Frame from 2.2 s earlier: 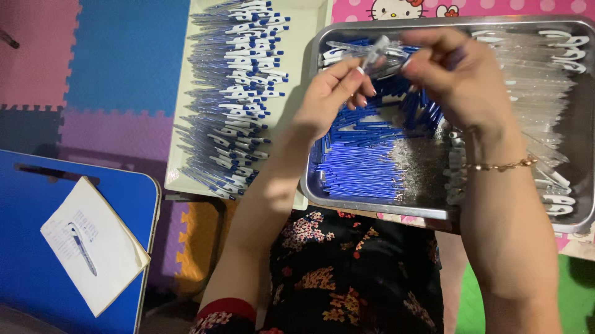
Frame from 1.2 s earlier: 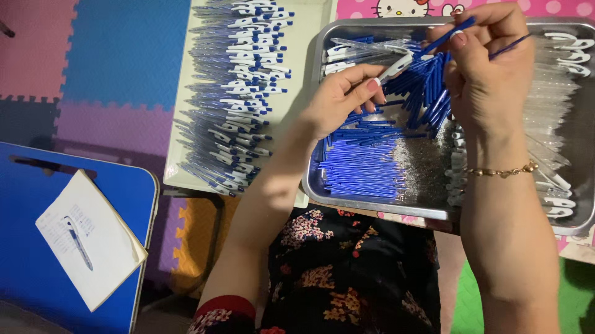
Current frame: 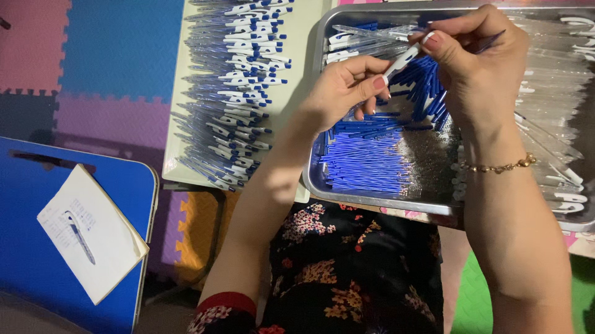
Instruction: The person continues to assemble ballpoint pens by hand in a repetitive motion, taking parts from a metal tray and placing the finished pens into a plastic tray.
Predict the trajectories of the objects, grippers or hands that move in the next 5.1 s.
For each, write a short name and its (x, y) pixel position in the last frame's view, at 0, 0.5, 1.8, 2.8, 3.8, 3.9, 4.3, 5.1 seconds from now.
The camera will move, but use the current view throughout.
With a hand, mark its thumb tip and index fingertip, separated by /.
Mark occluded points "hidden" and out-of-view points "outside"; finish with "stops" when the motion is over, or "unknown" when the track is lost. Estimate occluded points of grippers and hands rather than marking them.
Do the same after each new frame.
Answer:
thin blue ink refill: (491, 42) hidden hidden (485, 33) (386, 105) (380, 112) hidden hidden
left hand: (384, 83)/(396, 69) (380, 83)/(386, 81) (383, 78)/(388, 81) (388, 94)/(405, 76) (252, 76)/(250, 49) (292, 83)/(296, 58) (366, 60)/(369, 54) (372, 77)/(367, 68)
right hand: (423, 34)/(438, 31) (413, 50)/(425, 40) (412, 48)/(419, 36) (433, 26)/(436, 36) (383, 130)/(384, 120) (383, 139)/(383, 126) (390, 136)/(396, 128) (417, 63)/(420, 52)

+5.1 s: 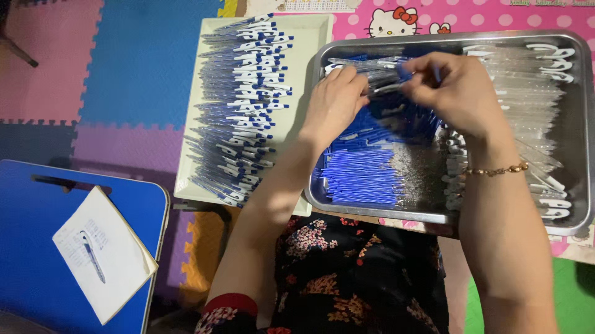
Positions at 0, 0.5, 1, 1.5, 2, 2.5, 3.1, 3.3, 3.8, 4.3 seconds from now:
clear pen barrel with white clip: (374, 90) (368, 73) (363, 75) (373, 89) (369, 84) (375, 88) (378, 93) (377, 94) (373, 76) (350, 69)
dark blue pen plunger tube: (405, 72) (422, 68) (413, 79) hidden hidden hidden (423, 57) (412, 61) (420, 57) hidden
thin blue ink refill: hidden (454, 62) (444, 73) (415, 83) (420, 78) (433, 73) (451, 66) (443, 69) (455, 59) (368, 141)
left hand: (366, 101)/(361, 92) (365, 85)/(361, 80) (364, 91)/(373, 68) (373, 103)/(366, 99) (371, 97)/(362, 100) (374, 103)/(365, 102) (377, 109)/(371, 103) (377, 108)/(373, 104) (371, 97)/(384, 88) (353, 79)/(367, 68)
right hand: (403, 87)/(405, 78) (410, 78)/(417, 78) (402, 94)/(412, 88) (381, 104)/(395, 99) (386, 91)/(399, 98) (395, 71)/(405, 77) (408, 63)/(416, 62) (396, 67)/(406, 63) (419, 55)/(414, 48) (360, 163)/(362, 150)

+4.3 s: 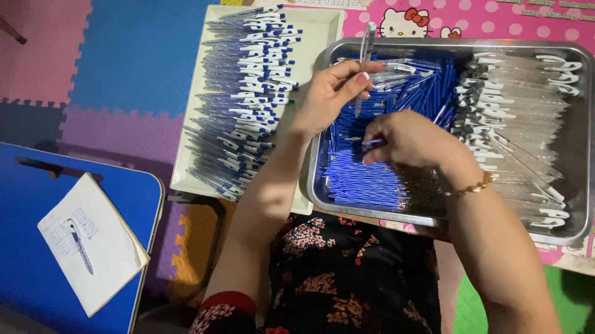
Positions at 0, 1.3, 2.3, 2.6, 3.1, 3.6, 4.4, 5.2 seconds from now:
clear pen barrel with white clip: (363, 68) (387, 96) (385, 93) (375, 90) (373, 86) (370, 81) (374, 86) (375, 86)
thin blue ink refill: (374, 142) hidden hidden (440, 73) (428, 82) (441, 79) (424, 86) (423, 87)
thin blue ink refill: hidden (457, 36) (408, 78) hidden hidden hidden hidden hidden
left hand: (365, 78)/(380, 68) (381, 109)/(389, 88) (381, 108)/(387, 87) (380, 105)/(379, 91) (377, 100)/(374, 85) (376, 95)/(370, 84) (377, 101)/(376, 85) (379, 102)/(374, 87)
right hand: (364, 164)/(367, 151) (431, 59)/(440, 64) (416, 66)/(421, 67) (404, 79)/(399, 66) (391, 85)/(395, 62) (401, 73)/(409, 66) (390, 84)/(400, 85) (389, 85)/(399, 87)

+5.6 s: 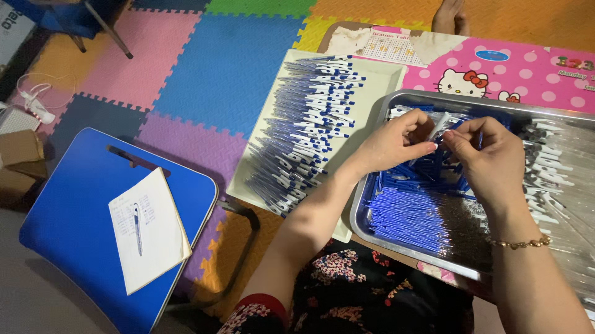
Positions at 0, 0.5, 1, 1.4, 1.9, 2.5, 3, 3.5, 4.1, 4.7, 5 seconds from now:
clear pen barrel with white clip: (433, 134) (434, 134) (434, 134) (434, 134) (435, 134) (442, 133) (441, 134) (445, 135) (442, 135) (439, 138) (447, 131)
dark blue pen plunger tube: hidden hidden hidden hidden hidden (492, 114) (494, 117) (498, 116) (482, 119) (468, 122) (485, 114)
thin blue ink refill: (480, 140) (479, 140) (478, 140) (479, 141) (478, 141) (524, 138) (534, 141) hidden hidden hidden hidden
left hand: (435, 148)/(431, 135) (435, 147)/(430, 136) (435, 147)/(430, 135) (435, 148)/(430, 136) (435, 147)/(431, 135) (435, 146)/(441, 133) (437, 146)/(442, 134) (439, 147)/(445, 132) (435, 144)/(444, 132) (432, 148)/(440, 136) (435, 144)/(444, 129)
right hand: (446, 134)/(457, 138) (446, 134)/(456, 138) (445, 134)/(456, 138) (446, 134)/(456, 138) (446, 135)/(455, 138) (489, 111)/(514, 102) (497, 112)/(523, 103) (493, 118)/(518, 103) (488, 115)/(497, 103) (475, 123)/(485, 113) (484, 116)/(494, 105)

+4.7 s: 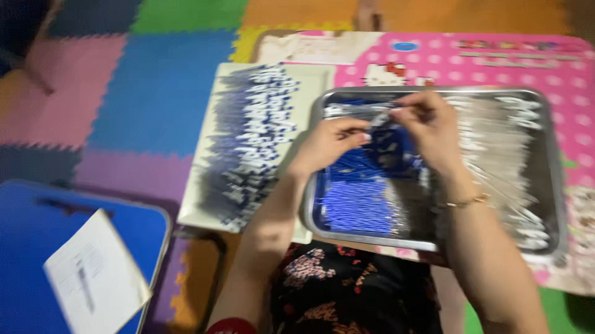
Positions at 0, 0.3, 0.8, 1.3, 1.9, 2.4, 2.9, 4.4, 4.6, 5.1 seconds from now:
clear pen barrel with white clip: (371, 128) (376, 121) (378, 123) (380, 122) (345, 118) hidden hidden hidden hidden hidden
dark blue pen plunger tube: (391, 110) (403, 101) hidden hidden hidden hidden hidden hidden hidden hidden
thin blue ink refill: hidden hidden (442, 112) (446, 111) hidden hidden (376, 140) (403, 129) (391, 137) (397, 137)
left hand: (367, 138)/(373, 126) (368, 134)/(373, 119) (369, 139)/(376, 124) (368, 136)/(374, 124) (332, 122)/(342, 116) (229, 139)/(234, 130) (341, 124)/(345, 118) (349, 116)/(339, 88) (345, 111)/(344, 94) (361, 126)/(363, 114)
right hand: (397, 110)/(403, 100) (403, 103)/(409, 92) (406, 99)/(405, 94) (411, 99)/(409, 97) (417, 90)/(419, 96) (401, 107)/(404, 110) (377, 151)/(386, 150) (385, 149)/(386, 143) (384, 153)/(386, 141) (399, 160)/(404, 153)

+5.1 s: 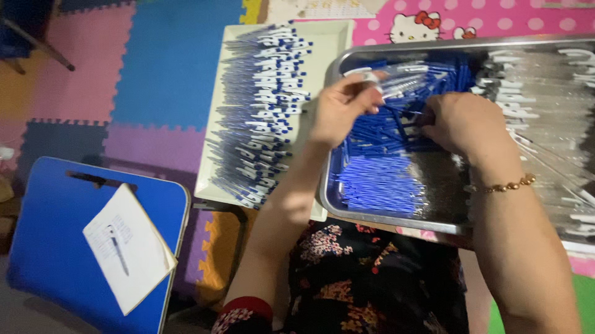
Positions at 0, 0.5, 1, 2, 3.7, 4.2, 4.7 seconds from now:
clear pen barrel with white clip: (372, 84) (388, 99) (390, 103) (390, 99) (388, 114) stops
thin blue ink refill: (422, 105) (430, 105) (423, 102) (416, 108) (433, 86) stops
left hand: (379, 93)/(381, 79) (392, 109)/(392, 102) (393, 116)/(388, 111) (392, 114)/(387, 114) unknown
right hand: (423, 132)/(430, 123) (423, 123)/(426, 114) (402, 118)/(407, 117) (402, 122)/(402, 115) (418, 93)/(418, 91) stops

